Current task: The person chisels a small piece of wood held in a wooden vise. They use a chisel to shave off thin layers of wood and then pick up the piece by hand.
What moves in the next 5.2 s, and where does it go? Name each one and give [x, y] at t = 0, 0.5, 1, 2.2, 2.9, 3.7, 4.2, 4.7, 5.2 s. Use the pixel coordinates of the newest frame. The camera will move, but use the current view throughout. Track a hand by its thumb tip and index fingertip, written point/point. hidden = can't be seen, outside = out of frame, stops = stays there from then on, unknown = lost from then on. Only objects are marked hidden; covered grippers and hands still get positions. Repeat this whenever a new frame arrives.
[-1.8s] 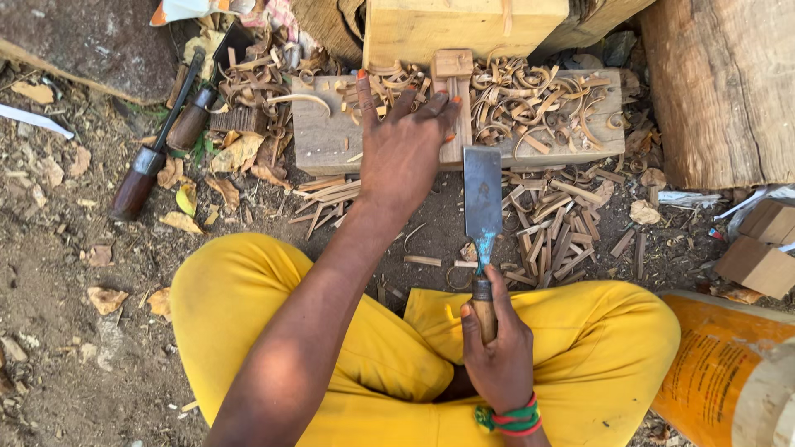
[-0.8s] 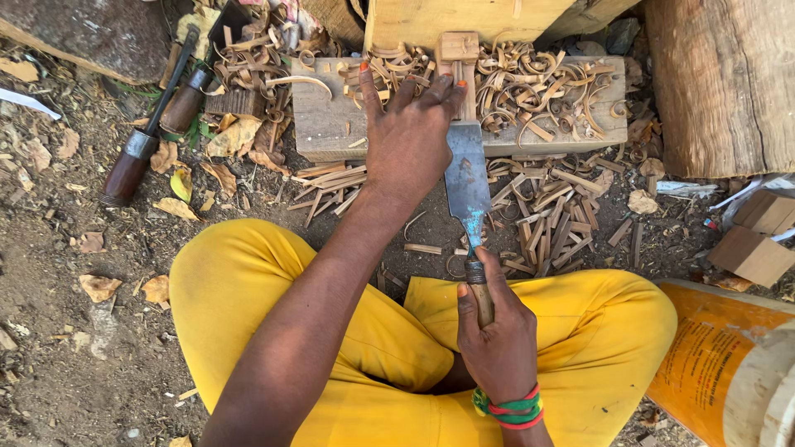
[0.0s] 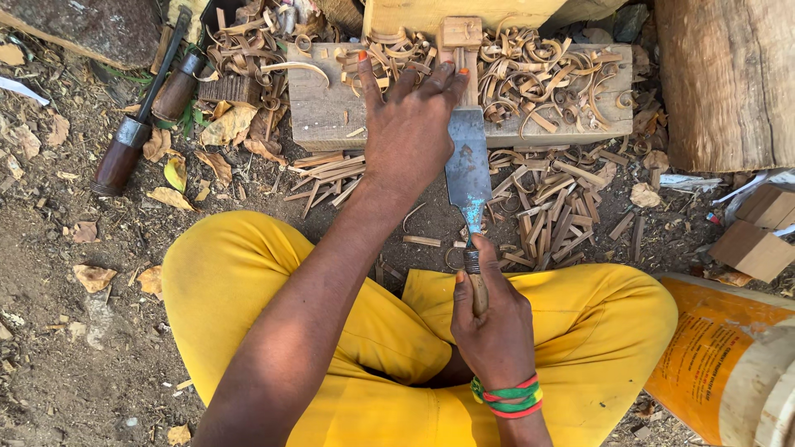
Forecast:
wide flat chisel with wooden handle: [471, 205] [467, 214] [469, 211] [466, 187] [529, 223] [470, 234] [473, 206] [542, 248] [501, 246]
small thin wooden strip: [460, 72] [461, 75] [458, 73] [456, 90] stops
left hand: [421, 122]/[457, 80] [431, 132]/[460, 79] [423, 119]/[457, 83] [468, 189]/[471, 140] [409, 214]/[441, 183] [445, 229]/[455, 194] [464, 199]/[466, 165] [437, 159]/[461, 125] [445, 147]/[466, 123]
right hand: [459, 274]/[476, 233] [455, 285]/[476, 244] [460, 282]/[476, 244] [451, 265]/[475, 221] [497, 302]/[515, 258] [457, 310]/[479, 262] [457, 280]/[480, 237] [509, 320]/[528, 271] [486, 315]/[506, 278]

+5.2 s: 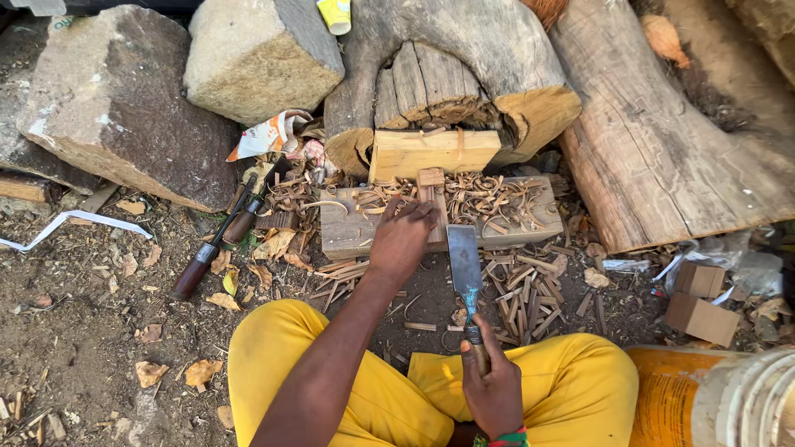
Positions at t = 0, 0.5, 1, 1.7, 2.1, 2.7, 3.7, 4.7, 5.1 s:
wide flat chisel with wooden handle: [468, 291] [461, 285] [457, 283] [446, 280] [445, 278] [444, 271] [443, 277] [442, 277] [436, 244]
left hand: [422, 227]/[435, 213] [429, 224]/[432, 206] [409, 220]/[431, 205] [408, 224]/[430, 203] [409, 224]/[430, 203] [417, 225]/[432, 199] [413, 225]/[433, 200] [435, 253]/[440, 233] [437, 237]/[438, 217]
right hand: [464, 344]/[477, 316] [452, 340]/[466, 304] [452, 336]/[465, 304] [442, 332]/[454, 301] [442, 331]/[454, 298] [440, 324]/[449, 292] [440, 327]/[451, 297] [438, 330]/[448, 298] [427, 286]/[441, 255]

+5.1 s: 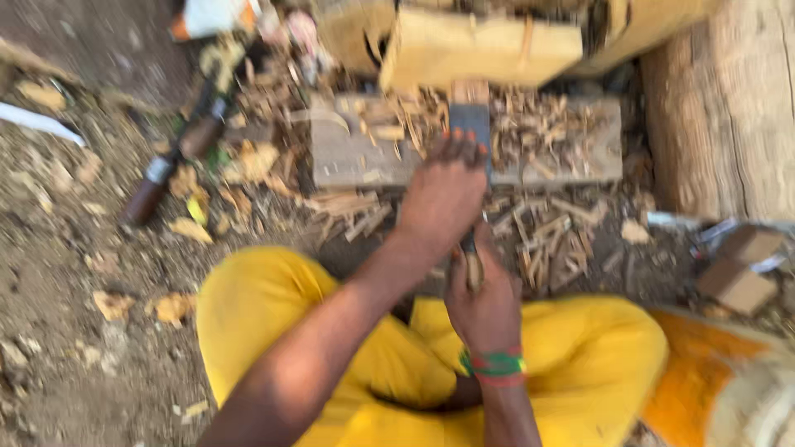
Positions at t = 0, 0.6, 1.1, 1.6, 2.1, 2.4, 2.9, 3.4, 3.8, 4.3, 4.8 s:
wide flat chisel with wooden handle: [471, 192] [502, 250] [482, 247] [478, 242] [476, 247] [476, 245] [480, 238] [473, 206] [478, 188] [520, 211] [538, 219]
left hand: [471, 180]/[475, 151] [445, 153]/[470, 125] [445, 160]/[472, 138] [443, 166]/[471, 136] [443, 162]/[472, 135] [445, 163]/[470, 136] [443, 157]/[466, 130] [474, 193]/[474, 157] [464, 171]/[481, 143] [459, 162]/[467, 154] [446, 165]/[468, 144]
right hand: [457, 253]/[479, 213] [489, 313]/[508, 278] [474, 310]/[488, 276] [466, 309]/[481, 269] [464, 313]/[481, 274] [465, 311]/[481, 275] [471, 302]/[482, 273] [463, 267]/[479, 231] [465, 250]/[481, 217] [501, 274]/[521, 240] [521, 273]/[542, 240]

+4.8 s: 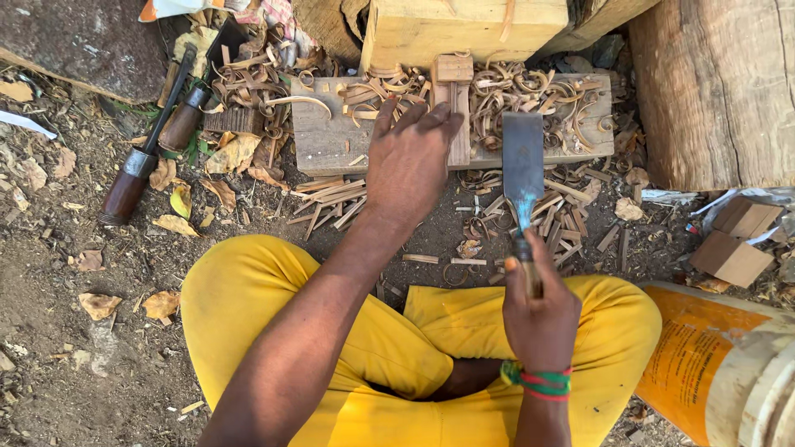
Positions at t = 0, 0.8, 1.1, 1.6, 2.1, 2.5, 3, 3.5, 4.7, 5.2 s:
wide flat chisel with wooden handle: [524, 201] [471, 221] [463, 189] [462, 165] [491, 231] [479, 225] [478, 222] [477, 224] [477, 227] [467, 226]
small thin wooden strip: [453, 107] [454, 102] [449, 87] [449, 97] stops
left hand: [429, 150]/[451, 128] [427, 142]/[451, 119] [450, 179]/[455, 151] [441, 149]/[459, 126] [421, 144]/[448, 119] [419, 144]/[446, 115] [424, 136]/[450, 106] [432, 141]/[445, 113] [412, 142]/[443, 104] [416, 143]/[444, 103]
right hand: [510, 258]/[529, 223] [463, 287]/[476, 249] [457, 254]/[466, 213] [452, 231]/[467, 192] [479, 296]/[493, 263] [465, 288]/[481, 252] [464, 287]/[479, 251] [466, 284]/[481, 254] [467, 293]/[485, 254] [460, 289]/[477, 255]

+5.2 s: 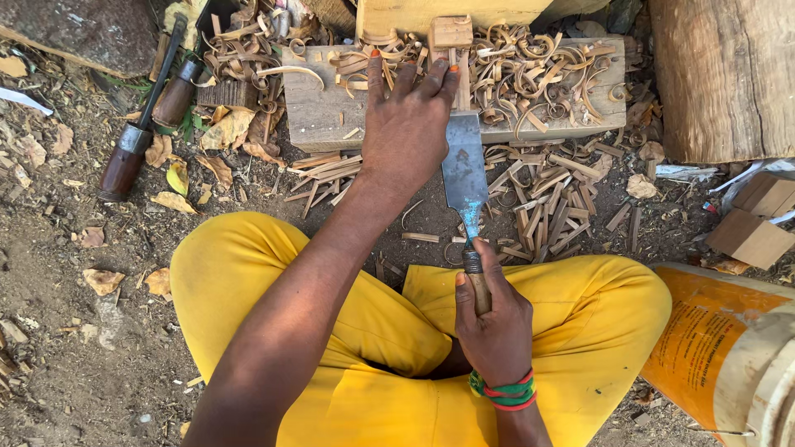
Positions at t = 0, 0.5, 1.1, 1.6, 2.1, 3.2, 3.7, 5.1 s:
wide flat chisel with wooden handle: [468, 207] [467, 205] [467, 207] [468, 205] [463, 205] [543, 191] [490, 201] [481, 198]
left hand: [418, 119]/[448, 75] [422, 119]/[448, 75] [423, 115]/[449, 75] [424, 115]/[451, 73] [431, 125]/[451, 81] [416, 76]/[435, 56] [435, 115]/[452, 91] [432, 109]/[441, 89]
right hand: [460, 274]/[478, 238] [460, 272]/[477, 238] [461, 274]/[477, 238] [460, 272]/[475, 236] [453, 272]/[469, 231] [516, 248]/[531, 213] [476, 265]/[493, 234] [466, 262]/[483, 226]

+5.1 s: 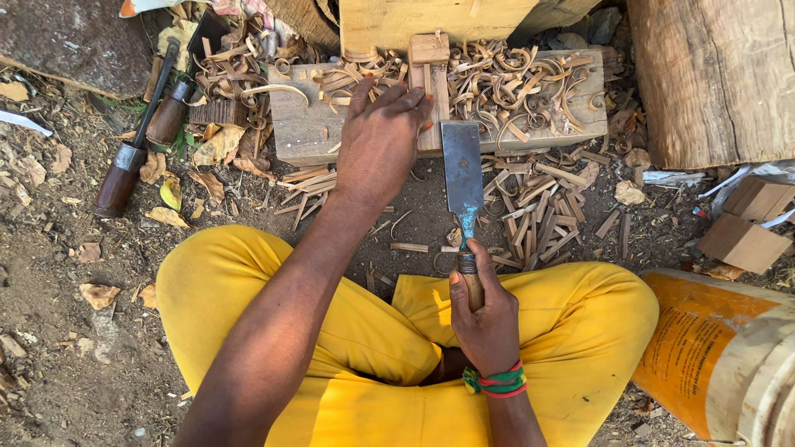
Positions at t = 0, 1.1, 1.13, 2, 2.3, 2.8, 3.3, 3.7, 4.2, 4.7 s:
wide flat chisel with wooden handle: [466, 211] [465, 212] [464, 213] [458, 213] [451, 207] [445, 185] [439, 150] [483, 171] [471, 195] [472, 186]
left hand: [415, 124]/[424, 104] [413, 128]/[422, 101] [413, 128]/[421, 101] [401, 126]/[434, 98] [396, 123]/[431, 94] [440, 175]/[437, 147] [425, 138]/[447, 100] [412, 191]/[473, 159] [445, 177]/[496, 175] [399, 105]/[419, 91]
right hand: [452, 275]/[469, 239] [452, 279]/[469, 240] [452, 280]/[469, 240] [450, 280]/[465, 243] [443, 274]/[457, 235] [436, 260]/[449, 216] [426, 216]/[446, 175] [463, 259]/[471, 231] [457, 262]/[470, 229] [451, 253]/[468, 215]

